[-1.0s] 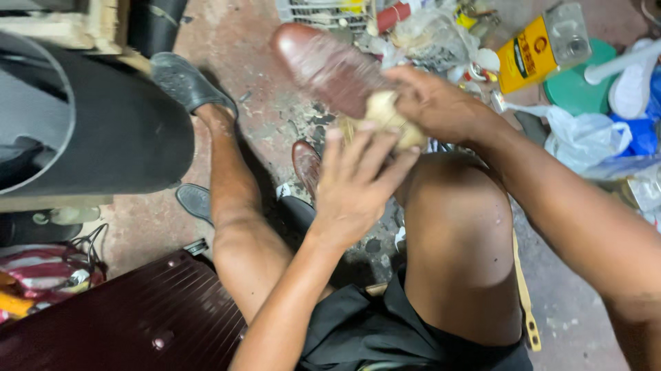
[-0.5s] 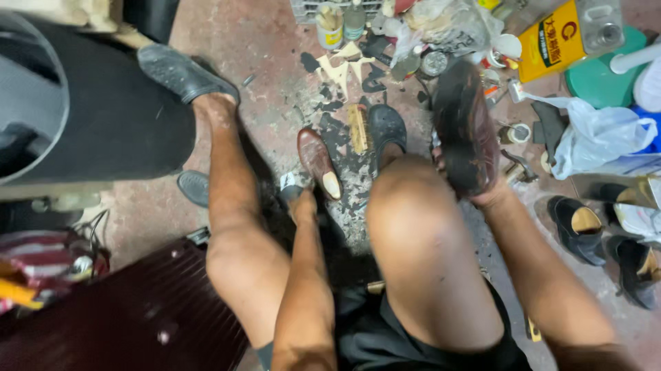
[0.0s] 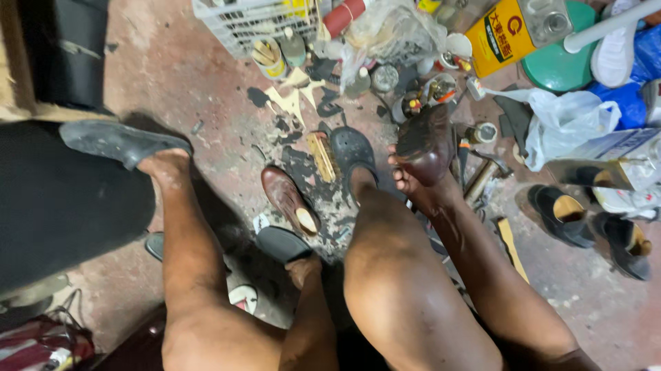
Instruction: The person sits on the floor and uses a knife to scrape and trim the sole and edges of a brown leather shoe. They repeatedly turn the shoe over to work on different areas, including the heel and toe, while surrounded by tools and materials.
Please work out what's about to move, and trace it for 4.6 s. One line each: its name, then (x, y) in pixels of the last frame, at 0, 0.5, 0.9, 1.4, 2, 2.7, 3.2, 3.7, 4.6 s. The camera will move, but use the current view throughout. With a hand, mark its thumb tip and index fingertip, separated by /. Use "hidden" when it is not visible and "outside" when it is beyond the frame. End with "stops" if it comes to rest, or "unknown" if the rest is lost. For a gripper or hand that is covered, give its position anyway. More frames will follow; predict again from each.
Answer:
brown leather brogue shoe: (426, 144) (426, 111) (252, 229) (206, 271) (195, 283) (191, 366) outside outside outside
black rubber sole: (283, 244) (297, 250) (221, 327) (237, 333) (239, 313) outside outside hidden hidden
curved metal knife: hidden hidden hidden hidden hidden hidden hidden (456, 253) (448, 242)
left hand: (135, 105)/(155, 116) (284, 234)/(313, 221) (205, 347)/(255, 292) (223, 329)/(254, 281) (236, 313)/(269, 279) outside outside outside/(319, 350) outside
right hand: (378, 137)/(371, 126) (386, 163)/(377, 135) (277, 294)/(262, 272) (259, 286)/(244, 259) (226, 331)/(231, 227) outside/(237, 309) outside/(295, 322) (486, 201)/(474, 194) (428, 241)/(430, 235)

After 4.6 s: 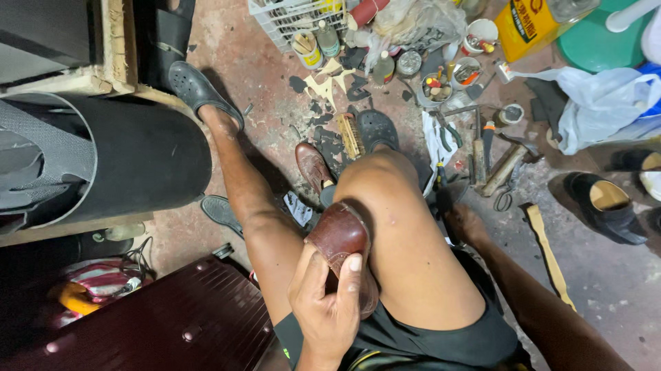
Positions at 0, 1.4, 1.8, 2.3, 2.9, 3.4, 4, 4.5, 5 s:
brown leather brogue shoe: (344, 247) (362, 225) (369, 229) (338, 258) (328, 261) (347, 266) (341, 258) (333, 250) (330, 252)
curved metal knife: (446, 200) (408, 241) (420, 222) (436, 196) (420, 181) (417, 170) (410, 163) (391, 162) (384, 172)
left hand: (354, 255)/(350, 235) (371, 245)/(370, 250) (379, 255)/(377, 254) (315, 230)/(330, 205) (309, 215)/(330, 193) (340, 223)/(356, 210) (331, 200)/(355, 189) (322, 189)/(343, 178) (323, 190)/(344, 180)
right hand: (426, 198)/(432, 196) (425, 227)/(395, 182) (407, 192)/(393, 159) (406, 208)/(380, 198) (388, 201)/(380, 200) (389, 206)/(397, 170) (380, 202)/(396, 158) (371, 213)/(387, 147) (369, 218)/(391, 163)

